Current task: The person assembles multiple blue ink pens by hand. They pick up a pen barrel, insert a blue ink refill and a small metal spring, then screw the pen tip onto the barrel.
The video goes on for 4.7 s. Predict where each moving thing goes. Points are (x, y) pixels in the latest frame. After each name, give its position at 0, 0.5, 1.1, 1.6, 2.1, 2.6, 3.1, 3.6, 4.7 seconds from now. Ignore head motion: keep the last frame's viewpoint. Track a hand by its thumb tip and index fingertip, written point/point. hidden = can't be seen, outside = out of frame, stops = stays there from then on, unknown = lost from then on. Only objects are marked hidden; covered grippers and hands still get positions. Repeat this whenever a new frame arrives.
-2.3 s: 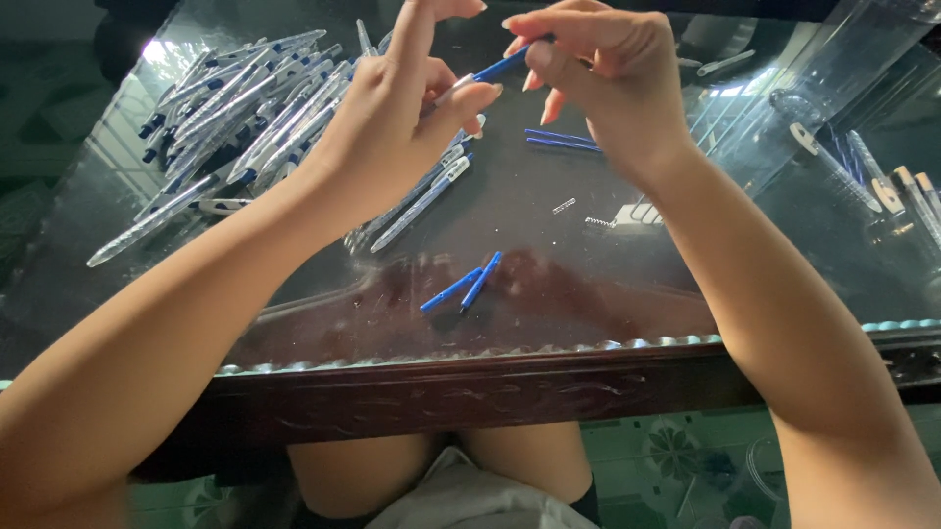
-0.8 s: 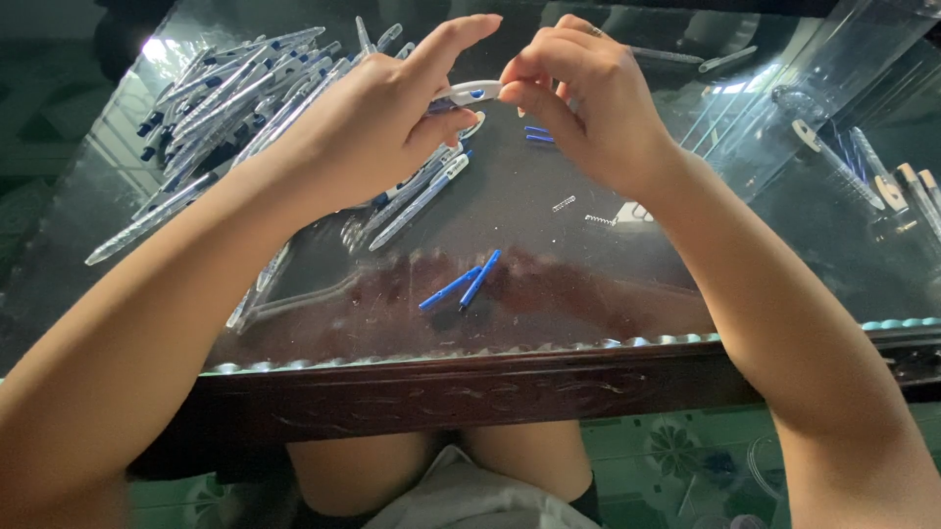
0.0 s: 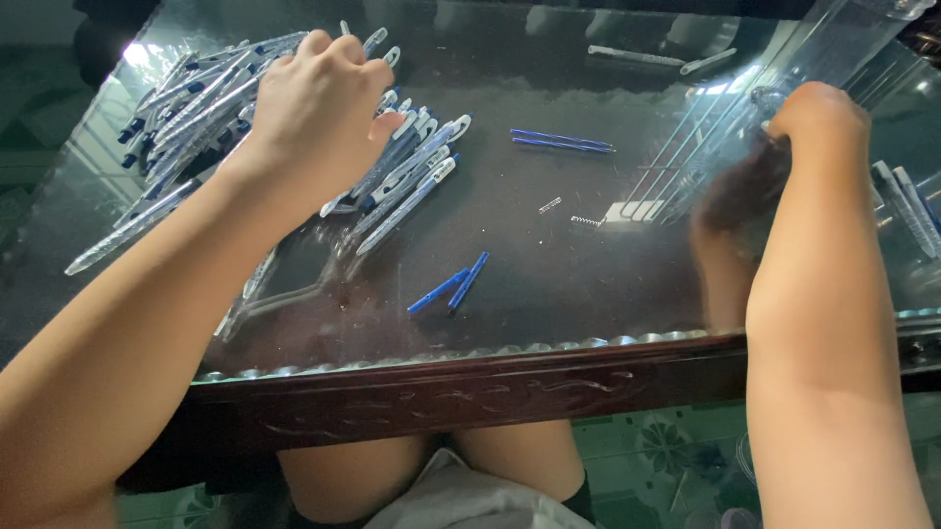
clear pen barrel with white clip: (610, 122) (508, 103) (445, 133) (449, 139) (449, 138) (457, 140) (457, 126) (462, 131) hidden
thin blue ink refill: (562, 145) (562, 145) (562, 145) (538, 137) (536, 158) (558, 60) (541, 53) (583, 61) hidden
small metal spring: (550, 204) (550, 204) (550, 204) (550, 204) (539, 156) (526, 101) (506, 96) hidden hidden
left hand: (397, 119)/(371, 101) (503, 115)/(486, 84) (479, 128)/(469, 158) (478, 139)/(475, 157) (471, 137)/(462, 159) (478, 146)/(475, 155) (475, 132)/(475, 148) (482, 138)/(485, 144) (499, 94)/(515, 105)
right hand: (782, 137)/(796, 138) (528, 82)/(530, 58) (556, 140)/(546, 128) (550, 137)/(558, 138) (543, 219)/(538, 205) (534, 90)/(534, 94) (508, 88)/(516, 87) outside/(559, 24) (509, 71)/(452, 22)

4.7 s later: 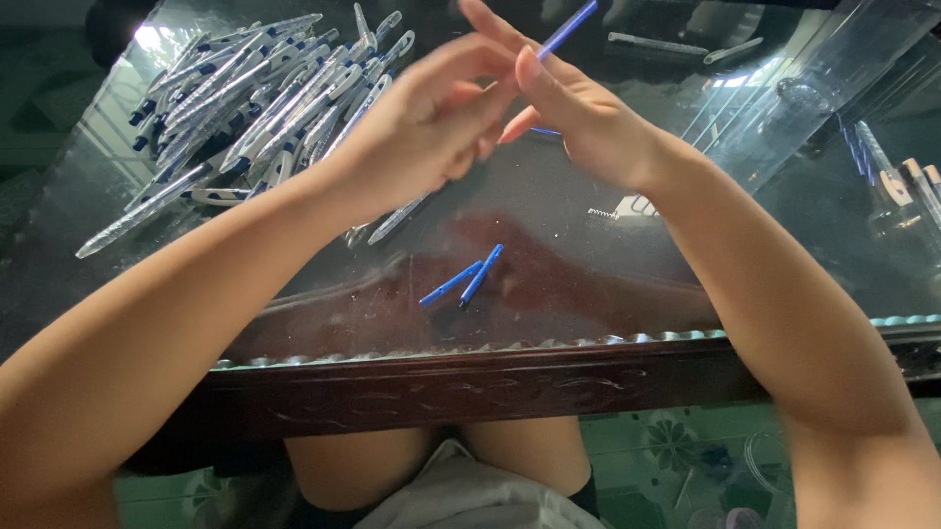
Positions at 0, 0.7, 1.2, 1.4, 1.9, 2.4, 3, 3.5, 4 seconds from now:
thin blue ink refill: (556, 40) (480, 36) (515, 61) (513, 55) (513, 57) (493, 43) hidden hidden hidden
blue pen plunger: (450, 282) (448, 209) (583, 11) (572, 15) (575, 11) (533, 15) (502, 68) hidden hidden
left hand: (516, 81)/(531, 92) (451, 57)/(444, 69) (480, 80)/(469, 85) (475, 76)/(468, 82) (470, 75)/(467, 81) (471, 58)/(468, 72) (489, 102)/(488, 34) (473, 108)/(505, 53) (381, 88)/(373, 69)
right hand: (526, 56)/(468, 5) (451, 210)/(453, 211) outside outside outside outside (510, 58)/(500, 53) (511, 74)/(518, 96) (688, 55)/(694, 51)

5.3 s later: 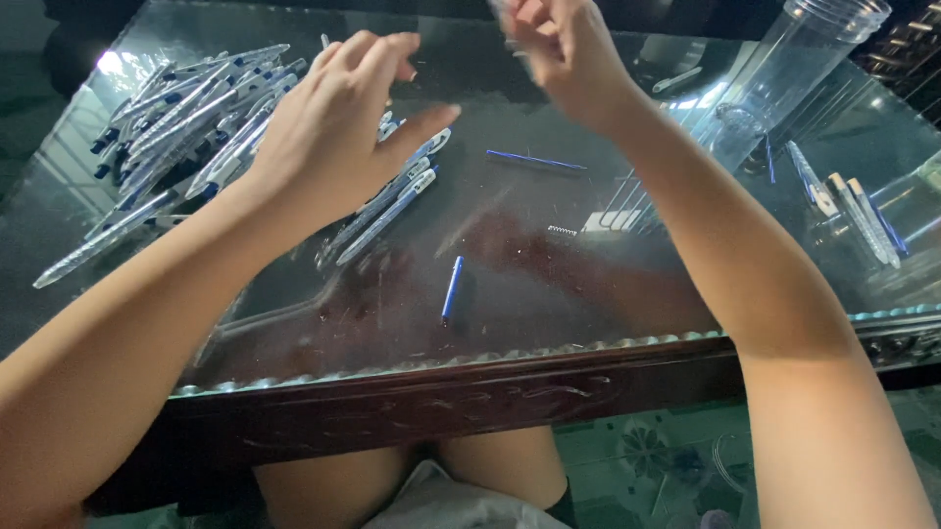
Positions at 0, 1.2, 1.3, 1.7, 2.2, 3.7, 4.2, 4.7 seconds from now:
thin blue ink refill: (537, 159) (537, 159) (537, 159) (537, 159) (537, 159) (521, 64) (518, 78) (489, 83)
clear pen barrel with white clip: (509, 29) (471, 136) (473, 134) (480, 133) (472, 132) (462, 149) (467, 145) hidden
left hand: (451, 116)/(414, 46) (472, 151)/(442, 154) (469, 150)/(439, 151) (469, 147)/(438, 151) (473, 144)/(450, 152) (469, 159)/(448, 168) (471, 154)/(447, 174) (462, 86)/(461, 118)
right hand: (515, 33)/(512, 35) (507, 51)/(500, 48) (488, 62)/(482, 76) (495, 61)/(493, 61) (500, 61)/(495, 46) (570, 12)/(557, 32) (567, 14)/(562, 15) (466, 103)/(480, 61)

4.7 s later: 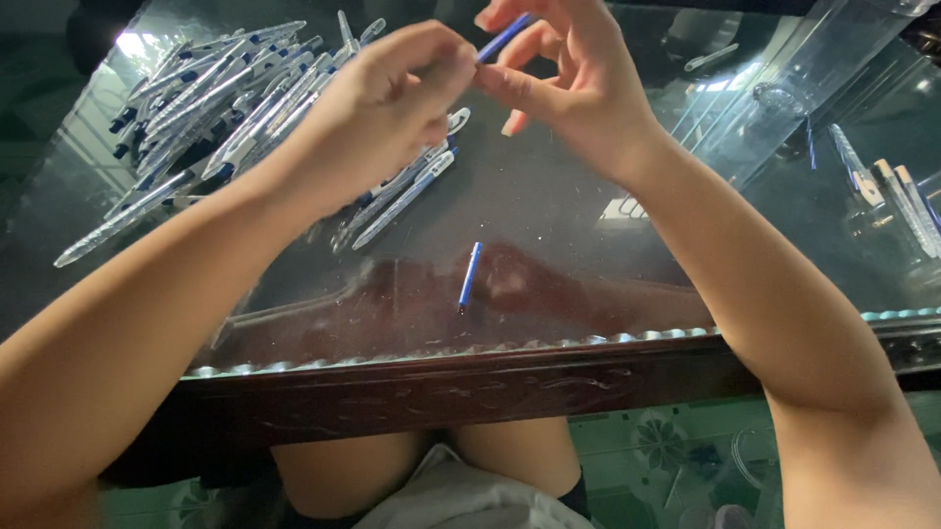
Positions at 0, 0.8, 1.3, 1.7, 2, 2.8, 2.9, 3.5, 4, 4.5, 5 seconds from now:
blue pen plunger: (469, 275) (556, 16) (527, 18) (493, 84) (485, 113) (475, 92) (468, 85) (454, 83) hidden hidden hidden
clear pen barrel with white clip: hidden hidden hidden (445, 106) (442, 126) (442, 113) (440, 103) (432, 96) hidden hidden hidden
clear pen barrel with white clip: (712, 57) (712, 57) (712, 57) (712, 57) (712, 57) (712, 57) (712, 57) (789, 129) (823, 161) (830, 167) (852, 188)
pile of clear and blue pens: (237, 115) (237, 115) (237, 115) (237, 115) (237, 115) (237, 115) (237, 115) (237, 115) (237, 115) (252, 138) (240, 128)
left hand: (472, 56)/(472, 91) (455, 70)/(460, 76) (452, 68)/(457, 73) (488, 129)/(476, 47) (430, 139)/(474, 51) (451, 127)/(426, 125) (449, 127)/(429, 114) (387, 121)/(400, 135) (462, 148)/(430, 76) (474, 159)/(477, 126) (449, 123)/(450, 88)
right hand: (478, 75)/(494, 28) (578, 11)/outside outside (483, 96)/(477, 68) (478, 123)/(478, 106) (523, 70)/(510, 78) (567, 63)/(571, 42) (715, 103)/(726, 123) (817, 206)/(801, 188) (745, 187)/(750, 160) (584, 188)/(585, 167)

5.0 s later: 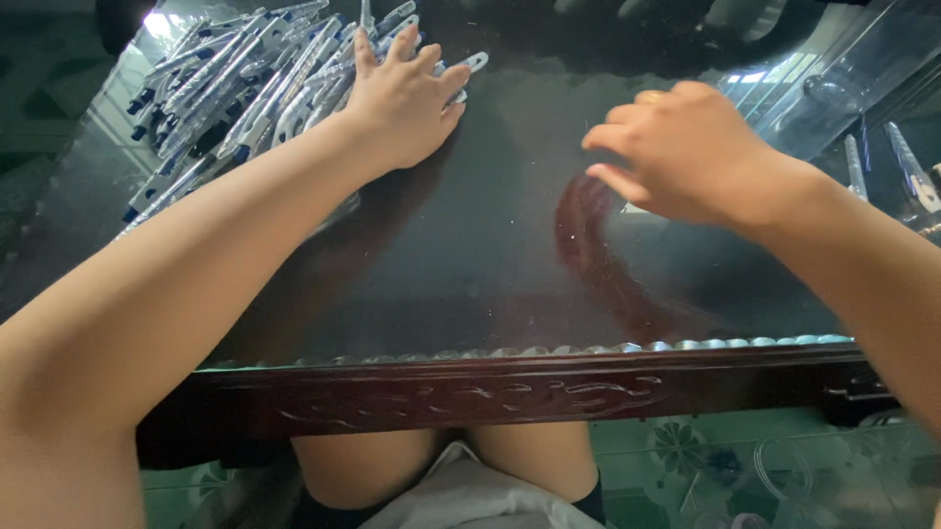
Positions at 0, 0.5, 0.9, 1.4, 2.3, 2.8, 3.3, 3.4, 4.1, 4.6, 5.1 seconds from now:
clear pen barrel with white clip: hidden (462, 86) (474, 88) (579, 137) (674, 166) (655, 170) (673, 167) (673, 159) hidden hidden (724, 210)
thin blue ink refill: hidden hidden hidden hidden (548, 183) (545, 129) (547, 126) (549, 126) (572, 130) stops
blue pen plunger: hidden hidden hidden hidden (478, 188) (488, 134) hidden hidden hidden (457, 174) (457, 174)
small metal spring: hidden hidden hidden hidden hidden (613, 188) (599, 202) stops
clear pen barrel with white clip: hidden hidden hidden hidden hidden hidden hidden hidden hidden (445, 132) (585, 43)
left hand: (464, 102)/(466, 68) (464, 100)/(465, 76) (508, 22)/(493, 13) (548, 152)/(539, 138) (457, 197)/(403, 185) (468, 138)/(421, 152) (476, 123)/(465, 138) (454, 126)/(464, 143) (479, 188)/(446, 195) (451, 132)/(394, 153) (498, 75)/(493, 79)
right hand: (598, 172)/(600, 151) (558, 125)/(566, 112) (568, 82)/(550, 34) (625, 141)/(588, 184) (661, 184)/(632, 178) (667, 175)/(639, 174) (679, 180)/(654, 167) (674, 175)/(657, 161) (598, 134)/(582, 90) (650, 131)/(639, 76) (650, 61)/(603, 50)

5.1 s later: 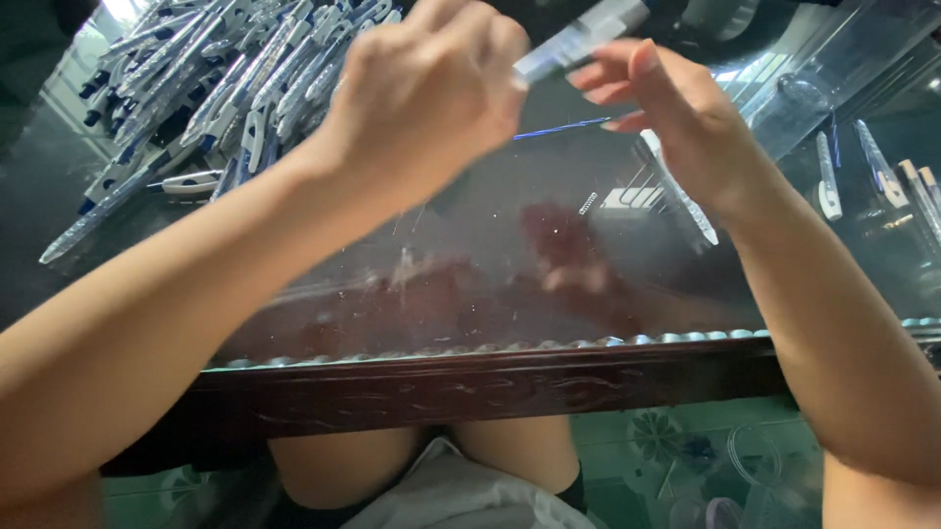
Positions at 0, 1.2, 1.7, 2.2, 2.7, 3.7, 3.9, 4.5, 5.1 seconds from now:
clear pen barrel with white clip: (576, 41) (582, 134) (612, 105) (607, 117) (578, 135) (635, 157) (647, 154) (680, 168) (686, 134)
blue pen plunger: hidden hidden (384, 64) (423, 170) hidden hidden hidden (421, 155) hidden
thin blue ink refill: hidden hidden (569, 97) (556, 106) (538, 130) (529, 111) (532, 127) (523, 110) hidden
clear pen with white clip: hidden hidden hidden hidden hidden hidden hidden (384, 125) (541, 105)
left hand: (487, 71)/(482, 75) (556, 131)/(518, 142) (424, 79)/(380, 105) (448, 147)/(411, 136) (526, 139)/(506, 119) (480, 104)/(449, 128) (489, 112)/(448, 127) (397, 116)/(376, 114) (511, 76)/(494, 96)
right hand: (644, 61)/(593, 48) (569, 147)/(562, 125) (637, 119)/(582, 99) (646, 124)/(571, 105) (597, 136)/(551, 130) (635, 165)/(606, 157) (663, 155)/(628, 152) (664, 108)/(672, 111) (553, 125)/(545, 62)

